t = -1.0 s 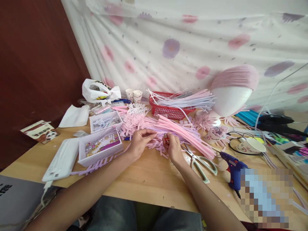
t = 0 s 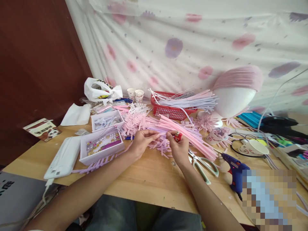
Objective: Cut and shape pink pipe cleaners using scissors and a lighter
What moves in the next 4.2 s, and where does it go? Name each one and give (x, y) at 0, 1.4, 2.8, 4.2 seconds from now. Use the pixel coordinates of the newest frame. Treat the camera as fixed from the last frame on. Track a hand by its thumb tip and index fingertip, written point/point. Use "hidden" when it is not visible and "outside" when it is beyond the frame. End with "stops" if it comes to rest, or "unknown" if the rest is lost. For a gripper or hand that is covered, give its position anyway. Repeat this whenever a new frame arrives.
red lighter: (178, 137) (173, 138) (170, 143) (170, 143)
right hand: (168, 132)/(167, 137) (161, 136)/(162, 140) (169, 136)/(168, 146) (169, 137)/(168, 147)

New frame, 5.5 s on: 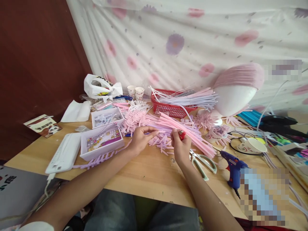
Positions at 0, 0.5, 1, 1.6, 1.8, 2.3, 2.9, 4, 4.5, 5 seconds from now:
red lighter: (181, 135) (186, 134) (179, 153) (174, 165) stops
long pink pipe cleaner: hidden hidden hidden hidden hidden (187, 123) (189, 136) (174, 144) (170, 149) (170, 151)
short pink pipe cleaner piece: (160, 132) hidden hidden hidden hidden hidden hidden (152, 129) (155, 128) (156, 130)
left hand: (160, 132)/(159, 132) (150, 136)/(153, 136) (149, 133)/(151, 134) (146, 123)/(142, 134) (141, 120)/(143, 129) (153, 126)/(152, 119) (156, 130)/(158, 131) (156, 128)/(153, 129) (157, 127)/(156, 122) (157, 126)/(155, 125)
right hand: (173, 129)/(173, 138) (178, 128)/(179, 138) (178, 153)/(175, 152) (179, 131)/(178, 130) (178, 129)/(176, 131) (180, 129)/(176, 130) (172, 134)/(169, 134) (167, 134)/(167, 143) (161, 136)/(164, 149) (159, 136)/(159, 144)

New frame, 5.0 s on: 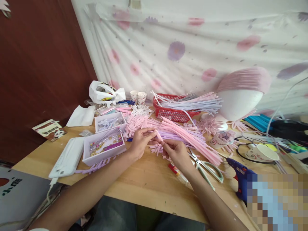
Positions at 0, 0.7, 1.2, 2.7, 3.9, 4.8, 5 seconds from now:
scissors with pale green handles: (205, 167) (205, 167) (205, 167) (220, 188) (170, 161) (201, 167) (202, 170)
long pink pipe cleaner: (172, 157) (179, 152) (187, 154) (178, 128) (189, 139) (184, 136) (184, 136)
left hand: (159, 131)/(157, 130) (162, 144)/(166, 139) (162, 145)/(165, 146) (160, 139)/(161, 140) (166, 148)/(167, 149) (161, 135)/(161, 134) (161, 135)/(161, 133)
right hand: (161, 142)/(161, 150) (170, 144)/(169, 150) (166, 146)/(164, 149) (212, 188)/(210, 172) (161, 157)/(161, 152) (200, 170)/(198, 161) (206, 174)/(201, 160)

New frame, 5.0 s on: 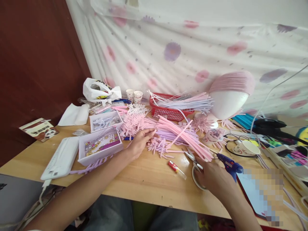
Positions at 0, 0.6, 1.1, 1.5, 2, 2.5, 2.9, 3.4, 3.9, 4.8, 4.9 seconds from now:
red lighter: (177, 169) (177, 169) (174, 166) (178, 152) (169, 139) (169, 139) (170, 140) (169, 141) (178, 137) stops
short pink pipe cleaner piece: (155, 131) (158, 137) (156, 133) (157, 131) (157, 132) stops
left hand: (158, 133)/(157, 132) (164, 140)/(160, 138) (158, 134)/(157, 134) (157, 133)/(155, 132) (157, 132)/(155, 131) (158, 133)/(156, 133) (158, 134)/(156, 133) (158, 134)/(156, 133) (158, 134)/(156, 134) (159, 134)/(157, 134) (159, 134)/(157, 131)
right hand: (198, 169)/(194, 156) (161, 138)/(160, 139) (171, 162)/(171, 155) (174, 153)/(173, 155) (168, 134)/(167, 142) (169, 134)/(168, 142) (170, 134)/(169, 143) (169, 134)/(169, 144) (169, 133)/(167, 134) (167, 133)/(166, 137) (166, 134)/(164, 138)

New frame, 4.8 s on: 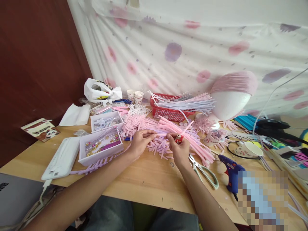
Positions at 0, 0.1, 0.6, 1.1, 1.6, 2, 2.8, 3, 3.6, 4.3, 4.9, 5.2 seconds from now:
red lighter: (179, 139) (177, 138) (173, 139) (179, 138) (170, 143) (170, 144) (170, 144) (171, 144) (179, 140) (177, 142) (179, 140) (185, 138)
short pink pipe cleaner piece: (161, 135) (160, 133) (158, 135) (161, 136) (160, 134) (161, 135) (162, 135) (162, 135) (162, 135) (161, 135) (156, 130) (153, 131)
right hand: (168, 134)/(167, 137) (167, 135)/(165, 139) (162, 136)/(162, 134) (167, 134)/(167, 138) (170, 136)/(166, 144) (169, 137)/(167, 146) (170, 138)/(168, 147) (170, 138)/(168, 147) (171, 135)/(168, 139) (169, 136)/(168, 142) (170, 135)/(170, 141) (176, 132)/(175, 138)

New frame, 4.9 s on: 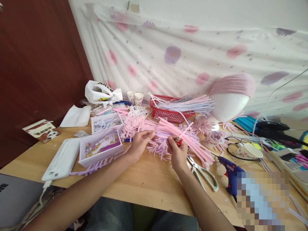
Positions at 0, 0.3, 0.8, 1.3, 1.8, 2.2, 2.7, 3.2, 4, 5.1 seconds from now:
red lighter: (179, 141) (185, 139) (185, 138) (182, 138) (185, 138) (183, 141) (186, 188) (180, 185) (173, 163) (177, 161)
long pink pipe cleaner: (182, 135) (182, 135) (182, 135) (186, 132) (184, 127) (176, 131) (174, 173) (171, 178) (171, 182) (185, 194)
short pink pipe cleaner piece: (156, 131) (153, 132) (147, 154) (147, 154) (146, 155) (148, 141) (158, 140) (158, 141) (162, 148) hidden
left hand: (158, 133)/(158, 134) (155, 133)/(154, 134) (152, 143)/(151, 145) (144, 124)/(138, 134) (148, 152)/(144, 153) (148, 144)/(148, 146) (162, 141)/(159, 133) (162, 141)/(160, 136) (165, 144)/(162, 141) (160, 148)/(164, 139)
right hand: (169, 136)/(169, 142) (176, 133)/(174, 139) (177, 133)/(177, 140) (178, 139)/(178, 141) (176, 135)/(182, 130) (174, 136)/(173, 137) (172, 177)/(170, 179) (167, 177)/(166, 182) (164, 155)/(160, 156) (166, 157)/(166, 165)

